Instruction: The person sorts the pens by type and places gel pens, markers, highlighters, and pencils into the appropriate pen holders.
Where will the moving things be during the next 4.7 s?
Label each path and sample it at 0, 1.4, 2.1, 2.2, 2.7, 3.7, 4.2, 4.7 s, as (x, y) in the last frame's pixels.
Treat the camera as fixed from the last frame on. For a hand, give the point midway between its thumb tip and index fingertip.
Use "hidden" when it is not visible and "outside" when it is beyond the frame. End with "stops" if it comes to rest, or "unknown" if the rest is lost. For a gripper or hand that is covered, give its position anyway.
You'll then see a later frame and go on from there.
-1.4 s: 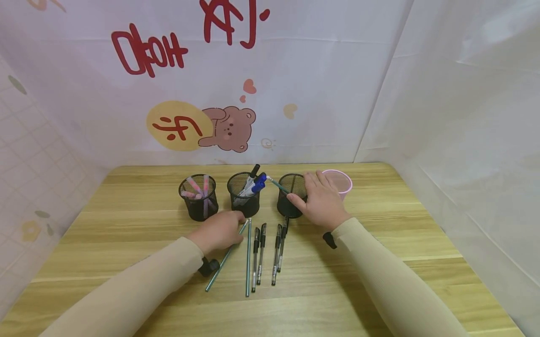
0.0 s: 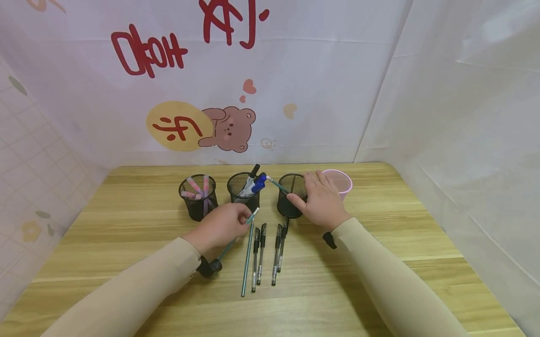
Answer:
green pencil with eraser: (231, 243) (255, 203) (260, 185) (260, 184) (264, 175) (280, 188) (283, 190) (285, 192)
left hand: (249, 224) (256, 194) (254, 180) (253, 178) (256, 173) (274, 184) (277, 187) (281, 189)

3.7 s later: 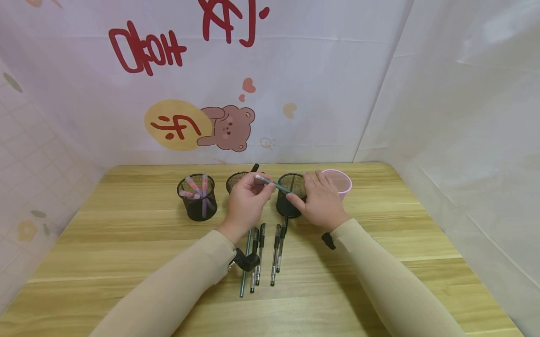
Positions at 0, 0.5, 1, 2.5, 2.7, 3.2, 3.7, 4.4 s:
green pencil with eraser: (246, 260) (246, 260) (246, 260) (246, 260) (246, 260) (246, 260) (246, 260) (240, 235)
left hand: (274, 183) (277, 186) (281, 189) (262, 216) (257, 223) (251, 232) (251, 238) (242, 237)

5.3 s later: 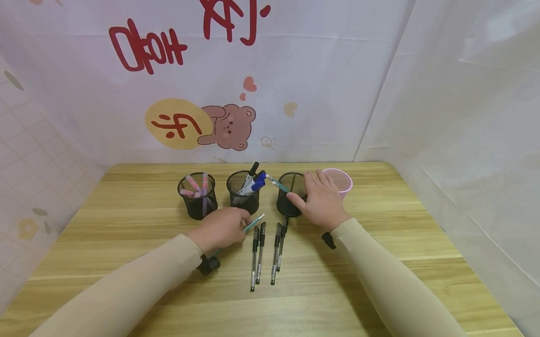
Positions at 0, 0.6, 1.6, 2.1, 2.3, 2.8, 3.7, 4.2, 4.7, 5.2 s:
green pencil with eraser: (242, 232) (240, 232) (253, 213) (258, 206) (259, 201) (262, 192) (262, 182) (270, 185) (275, 187) (278, 188)
left hand: (246, 233) (253, 221) (259, 208) (261, 201) (260, 197) (260, 190) (261, 184) (267, 186) (272, 187) (275, 189)

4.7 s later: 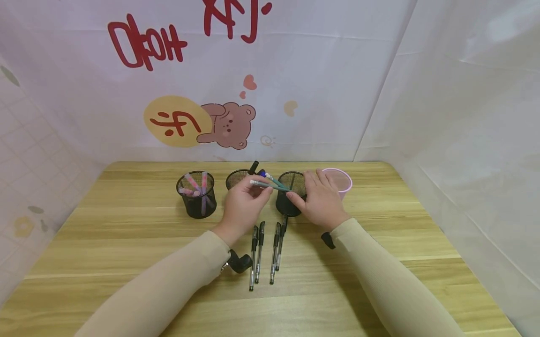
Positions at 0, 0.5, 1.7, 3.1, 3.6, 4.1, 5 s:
green pencil with eraser: (275, 186) (278, 187) (286, 191) stops
left hand: (272, 187) (275, 188) (274, 194) (254, 226) (251, 236) (253, 242) (256, 243)

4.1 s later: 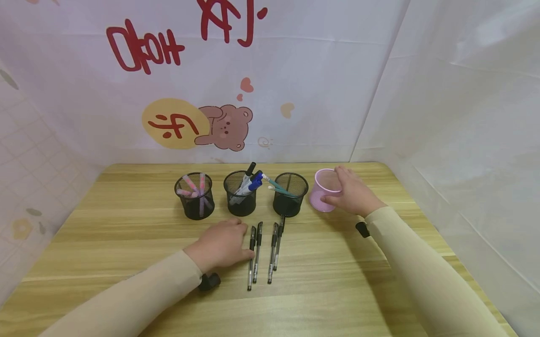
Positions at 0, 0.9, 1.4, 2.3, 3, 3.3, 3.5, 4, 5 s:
black capped gel pen: (251, 258) (251, 259) (247, 256) (242, 243) (250, 232) (255, 227) (257, 222) (266, 214) (297, 193)
left hand: (251, 242) (254, 243) (251, 243) (247, 237) (256, 225) (260, 220) (263, 217) (271, 207) (300, 190)

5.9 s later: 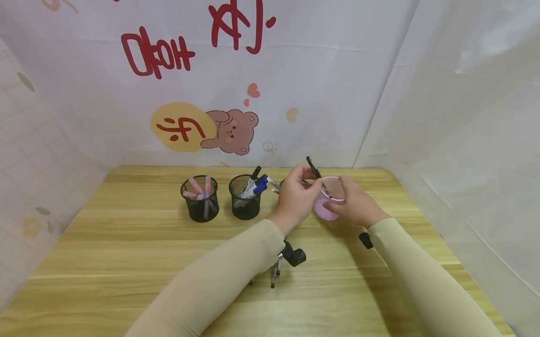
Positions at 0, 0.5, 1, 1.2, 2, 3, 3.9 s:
black capped gel pen: (320, 179) (323, 184) (324, 188) (324, 190) (331, 195) stops
left hand: (321, 177) (323, 181) (327, 185) (327, 184) (329, 187) (275, 224) (272, 236)

